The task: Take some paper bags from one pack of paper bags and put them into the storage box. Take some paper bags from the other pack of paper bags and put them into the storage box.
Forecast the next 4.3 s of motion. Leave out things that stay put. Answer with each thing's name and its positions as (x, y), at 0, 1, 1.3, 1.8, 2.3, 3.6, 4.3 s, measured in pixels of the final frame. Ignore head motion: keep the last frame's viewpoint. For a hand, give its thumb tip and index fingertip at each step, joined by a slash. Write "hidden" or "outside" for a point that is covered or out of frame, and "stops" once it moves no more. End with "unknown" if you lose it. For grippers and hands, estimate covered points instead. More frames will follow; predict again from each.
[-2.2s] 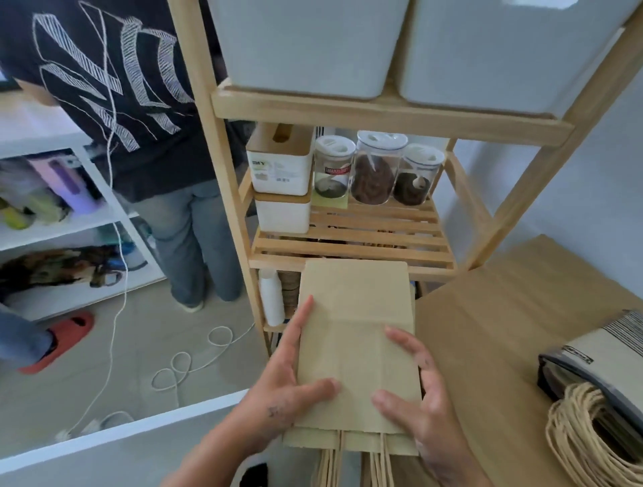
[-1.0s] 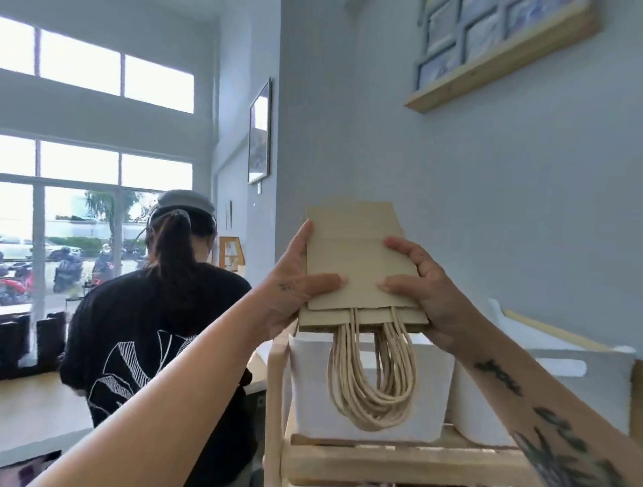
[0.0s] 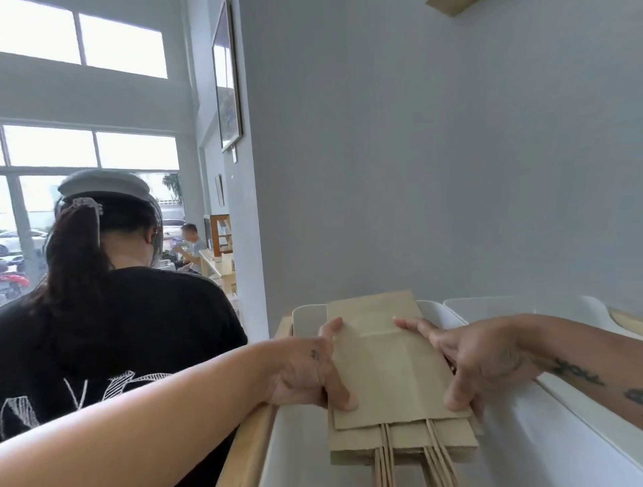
stack of small brown paper bags: (390, 374) (390, 423) (390, 421) (388, 424) (387, 426) hidden hidden
left hand: (354, 411)/(352, 321) (352, 444)/(358, 374) (351, 438)/(360, 377) (340, 441)/(357, 387) (342, 439)/(354, 383) outside unknown
right hand: (444, 400)/(386, 312) (446, 445)/(394, 364) (449, 448)/(396, 370) unknown

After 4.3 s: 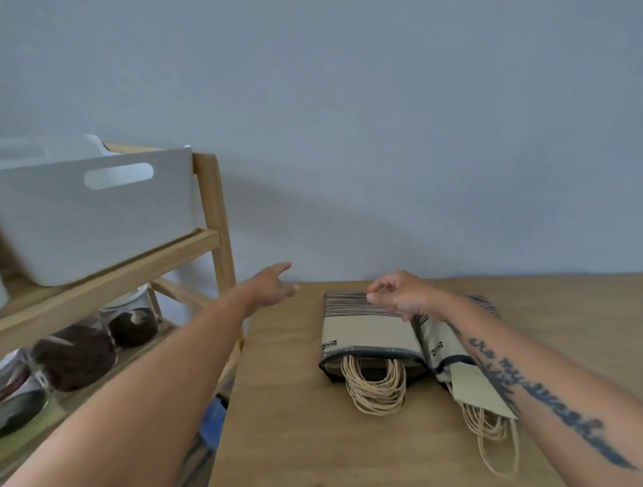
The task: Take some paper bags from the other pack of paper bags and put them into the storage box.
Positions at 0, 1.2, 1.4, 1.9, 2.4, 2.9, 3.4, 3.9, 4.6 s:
striped pack of large paper bags: (370, 331) (354, 342) (350, 343) (344, 342) (345, 343) (345, 345) (347, 344) (346, 339) (347, 324)
left hand: (298, 289)/(289, 265) (364, 347)/(357, 352) (364, 341)/(368, 335) (375, 349)/(378, 330) (377, 347)/(378, 328) (374, 351)/(377, 331) (375, 353)/(378, 330) (374, 355)/(370, 333) (366, 340)/(367, 323)
right hand: (365, 297)/(365, 295) (391, 367)/(398, 361) (388, 370)/(396, 368) (391, 368)/(399, 373) (401, 371)/(410, 386) (415, 381)/(420, 396) (413, 418)/(418, 428) (401, 377)/(414, 363) (382, 386)/(401, 361)

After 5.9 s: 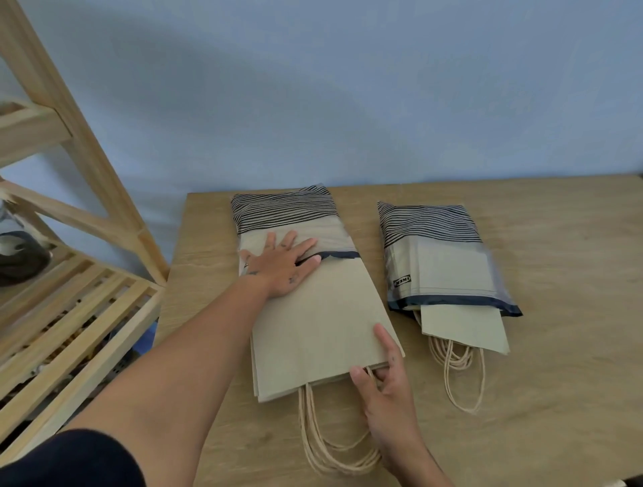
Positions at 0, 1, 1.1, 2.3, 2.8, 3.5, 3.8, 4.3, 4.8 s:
stack of large brown paper bags: (316, 321) (310, 343) (306, 351) (235, 366) (229, 345) (169, 368) (177, 358) (169, 361) (160, 365)
striped pack of large paper bags: (292, 224) (291, 239) stops
left hand: (319, 258)/(315, 237) (290, 338)/(258, 292) (281, 347)/(246, 298) (213, 379)/(205, 349) (212, 363)/(201, 332) (171, 353)/(154, 306) (164, 347)/(146, 300) (133, 338)/(138, 307) (133, 347)/(128, 301)
right hand: (349, 371)/(365, 329) (351, 359)/(363, 340) (338, 386)/(346, 361) (265, 370)/(250, 328) (240, 331)/(231, 261) (179, 355)/(161, 300) (174, 353)/(152, 313) (171, 353)/(147, 333) (175, 355)/(134, 340)

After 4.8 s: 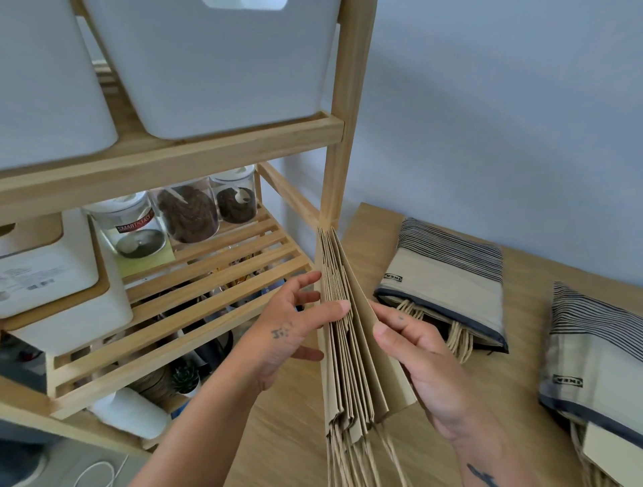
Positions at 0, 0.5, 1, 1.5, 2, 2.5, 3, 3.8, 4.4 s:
stack of large brown paper bags: (352, 331) (353, 334) (352, 333) (355, 331) (359, 332) (356, 333) (358, 331) (375, 337) (396, 334)
left hand: (349, 309)/(331, 272) (340, 311)/(329, 273) (345, 310)/(333, 274) (343, 309)/(333, 274) (343, 308)/(336, 274) (346, 309)/(340, 275) (336, 306)/(341, 280) (350, 385)/(340, 319) (359, 366)/(333, 295)
right hand: (373, 331)/(349, 304) (380, 324)/(355, 303) (359, 350)/(359, 314) (373, 341)/(348, 323) (381, 343)/(350, 342) (365, 343)/(356, 345) (369, 358)/(373, 340) (384, 340)/(369, 324) (446, 356)/(439, 311)

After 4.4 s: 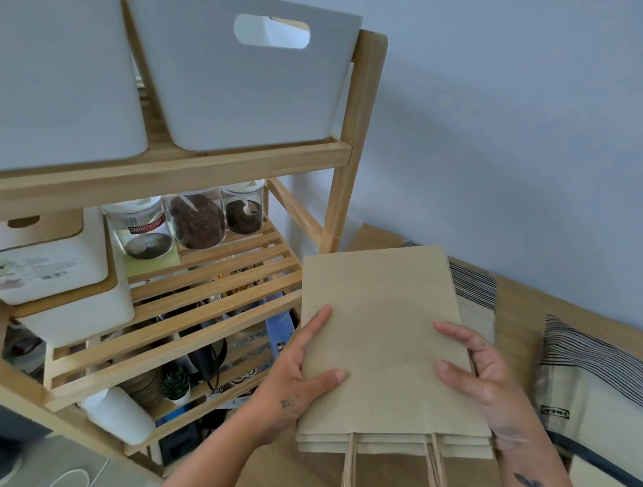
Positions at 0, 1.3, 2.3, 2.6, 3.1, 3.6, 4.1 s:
stack of large brown paper bags: (387, 346) outside (236, 65) (235, 73) (234, 87) (234, 91) (231, 97)
left hand: (350, 375)/(330, 305) outside (200, 46)/(183, 30) (194, 70)/(194, 41) unknown
right hand: (434, 372)/(429, 328) outside (263, 61)/(239, 7) (267, 75)/(239, 30) (264, 83)/(242, 45) (256, 88)/(248, 60) (253, 92)/(259, 80)

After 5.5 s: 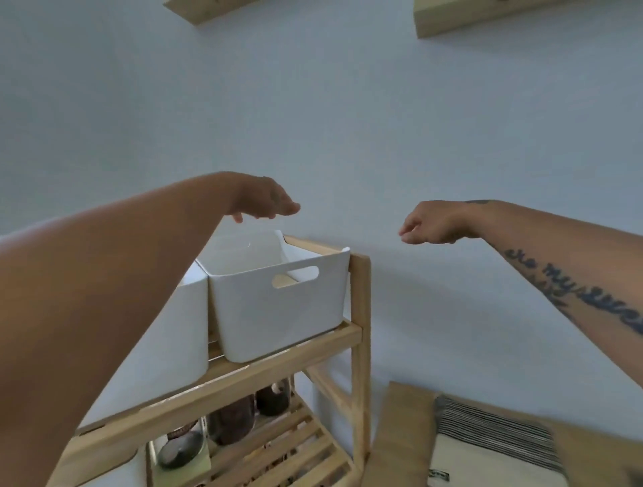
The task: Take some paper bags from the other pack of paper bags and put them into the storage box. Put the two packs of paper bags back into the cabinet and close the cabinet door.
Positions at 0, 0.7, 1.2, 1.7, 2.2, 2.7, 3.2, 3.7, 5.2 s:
striped pack of large paper bags: (492, 454) (492, 454) (492, 454) (492, 454) (492, 454) (492, 454) (492, 454) outside hidden
striped pack of small paper bags: hidden outside outside outside outside (500, 411) (491, 432) (496, 462) hidden
left hand: (299, 206)/(294, 206) (504, 370)/(488, 351) outside outside outside (478, 392)/(471, 381) (484, 440)/(431, 398) (486, 474)/(441, 421) unknown
right hand: (401, 236)/(399, 240) outside outside outside outside (523, 414)/(520, 397) (513, 446)/(539, 418) (526, 483)/(531, 446) unknown

